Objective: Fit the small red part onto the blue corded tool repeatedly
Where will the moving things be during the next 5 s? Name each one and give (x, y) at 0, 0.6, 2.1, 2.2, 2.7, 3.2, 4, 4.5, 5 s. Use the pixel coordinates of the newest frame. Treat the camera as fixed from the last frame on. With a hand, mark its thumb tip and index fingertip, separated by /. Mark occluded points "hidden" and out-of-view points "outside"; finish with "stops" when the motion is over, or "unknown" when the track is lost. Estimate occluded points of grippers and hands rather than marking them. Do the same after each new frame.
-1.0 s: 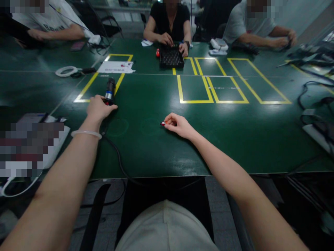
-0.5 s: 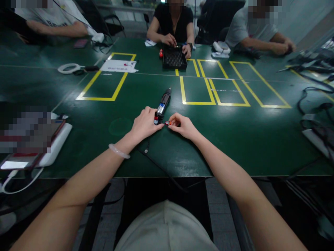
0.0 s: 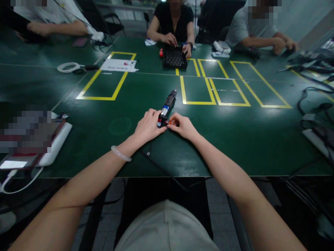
black and blue corded electric screwdriver: (166, 109) (167, 109) (116, 86) (111, 86) (106, 86) (106, 86) (106, 89) stops
left hand: (165, 127)/(161, 113) (165, 127)/(162, 114) (123, 97)/(111, 93) (119, 96)/(106, 93) (111, 98)/(105, 94) (109, 97)/(104, 95) (169, 122)/(172, 110) (170, 122)/(169, 118) (170, 121)/(169, 118)
right hand: (168, 126)/(171, 124) (167, 127)/(168, 124) (172, 124)/(170, 123) (172, 124)/(170, 123) (172, 124)/(170, 123) (172, 123)/(170, 123) (168, 126)/(168, 121) (170, 121)/(171, 119) (170, 120)/(171, 119)

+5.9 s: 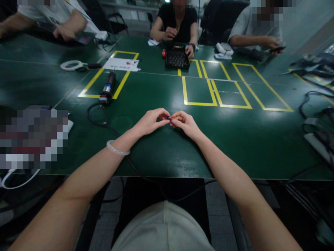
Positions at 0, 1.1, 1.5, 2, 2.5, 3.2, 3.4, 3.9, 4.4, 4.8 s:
black and blue corded electric screwdriver: (108, 88) (108, 88) (108, 88) (108, 88) (108, 88) (108, 87) (108, 87) (108, 87) (134, 95) (165, 105)
left hand: (170, 122)/(170, 118) (169, 124)/(170, 118) (170, 123)/(170, 120) (169, 122)/(169, 120) (146, 105)/(146, 102) (117, 101)/(100, 99) (120, 101)/(104, 97) (115, 99)/(104, 92) unknown

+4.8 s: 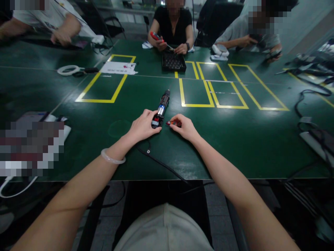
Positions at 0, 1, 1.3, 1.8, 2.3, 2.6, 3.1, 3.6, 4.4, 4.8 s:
black and blue corded electric screwdriver: (162, 109) (164, 114) (163, 114) (162, 113) (163, 114) (164, 113) (150, 103) (114, 91) (111, 94) (111, 94)
small red part: (168, 123) (168, 124) (166, 126) (165, 126) (165, 126) (165, 125) hidden hidden (146, 112) (163, 128)
left hand: (160, 128)/(159, 112) (162, 132)/(163, 115) (162, 132)/(163, 115) (163, 131)/(163, 115) (167, 130)/(163, 116) (166, 127)/(162, 115) (150, 117)/(145, 106) (119, 101)/(110, 96) (147, 106)/(150, 103) (166, 124)/(169, 114)
right hand: (171, 126)/(172, 123) (171, 128)/(172, 125) (168, 129)/(170, 126) (167, 129)/(167, 127) (168, 128)/(166, 127) (170, 127)/(167, 124) (172, 124)/(170, 124) (171, 125)/(169, 126) (169, 126)/(168, 124) (165, 131)/(165, 127)

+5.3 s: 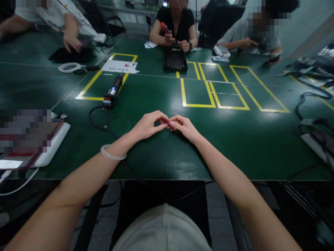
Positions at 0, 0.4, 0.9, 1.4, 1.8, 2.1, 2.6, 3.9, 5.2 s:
black and blue corded electric screwdriver: (113, 91) (113, 91) (113, 91) (113, 91) (113, 91) (111, 89) (116, 91) (169, 110) (148, 98)
small red part: (168, 125) (168, 123) (170, 123) (168, 123) (167, 123) (167, 124) (167, 124) (167, 125) (146, 113)
left hand: (167, 125)/(168, 123) (168, 126)/(168, 123) (168, 124)/(168, 121) (168, 125)/(168, 124) (133, 103)/(127, 93) (116, 105)/(105, 96) (123, 108)/(116, 100) (165, 131)/(164, 117) (148, 114)/(143, 104)

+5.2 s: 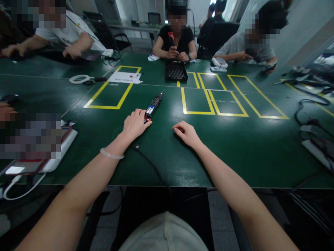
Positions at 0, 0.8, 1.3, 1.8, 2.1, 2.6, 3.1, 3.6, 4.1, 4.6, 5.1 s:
black and blue corded electric screwdriver: (152, 107) (117, 98) (118, 95) (116, 100) (116, 100) (116, 100) (116, 100) (116, 100) (116, 100) (115, 100) (123, 102)
small red part: (149, 120) (116, 110) (122, 102) (169, 133) (170, 131) (170, 130) (170, 129) (169, 130) (169, 128) (169, 130) (169, 131)
left hand: (151, 121)/(146, 112) (118, 112)/(112, 108) (125, 105)/(125, 104) (170, 131)/(173, 125) (169, 129)/(168, 131) (169, 133)/(169, 129) (168, 133)/(169, 129) (168, 133)/(168, 129) (159, 118)/(157, 115) (118, 112)/(105, 104) (130, 116)/(123, 107)
right hand: (175, 130)/(173, 130) (174, 131)/(172, 131) (174, 131)/(172, 132) (168, 137)/(169, 132) (170, 134)/(171, 130) (170, 131)/(172, 129) (170, 133)/(171, 129) stops

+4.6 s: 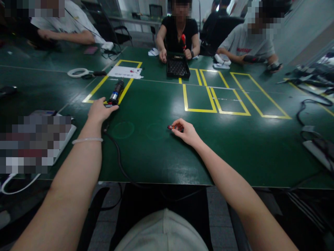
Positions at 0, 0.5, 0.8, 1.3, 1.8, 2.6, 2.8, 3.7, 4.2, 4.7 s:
black and blue corded electric screwdriver: (115, 95) (123, 97) (148, 104) (173, 116) (174, 116) (166, 110) (148, 102) (110, 92) (110, 92) (109, 96)
small red part: (170, 127) (169, 129) (170, 128) (170, 128) (169, 129) (161, 122) (146, 114) (115, 106) (136, 117) (161, 131)
left hand: (118, 108)/(104, 99) (130, 112)/(123, 103) (149, 120)/(144, 108) (166, 133)/(168, 120) (169, 133)/(169, 121) (162, 125)/(159, 114) (148, 115)/(143, 106) (118, 107)/(111, 102) (116, 103)/(112, 102) (163, 128)/(166, 117)

